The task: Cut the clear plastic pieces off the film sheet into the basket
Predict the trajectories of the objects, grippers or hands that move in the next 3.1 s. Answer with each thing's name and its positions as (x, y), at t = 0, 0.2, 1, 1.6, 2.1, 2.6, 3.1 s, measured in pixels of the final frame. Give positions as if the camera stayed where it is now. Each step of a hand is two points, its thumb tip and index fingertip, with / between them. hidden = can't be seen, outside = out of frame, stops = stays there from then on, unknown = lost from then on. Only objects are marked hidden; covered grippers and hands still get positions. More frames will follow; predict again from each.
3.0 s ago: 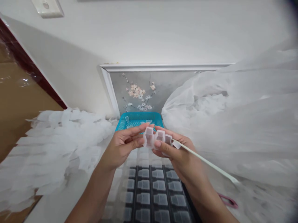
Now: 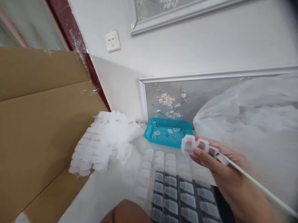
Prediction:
bunch of clear plastic pieces: (203, 147) (199, 149) (196, 154) (190, 153) (197, 155) (195, 150) (196, 151)
long white-handled craft knife: (256, 184) (268, 194) (235, 202) (218, 195) (248, 214) (248, 182) (260, 192)
right hand: (193, 147)/(192, 139) (191, 148)/(190, 139) (185, 157)/(186, 147) (197, 160)/(188, 151) (184, 155)/(187, 146) (198, 148)/(190, 145) (234, 147)/(192, 136)

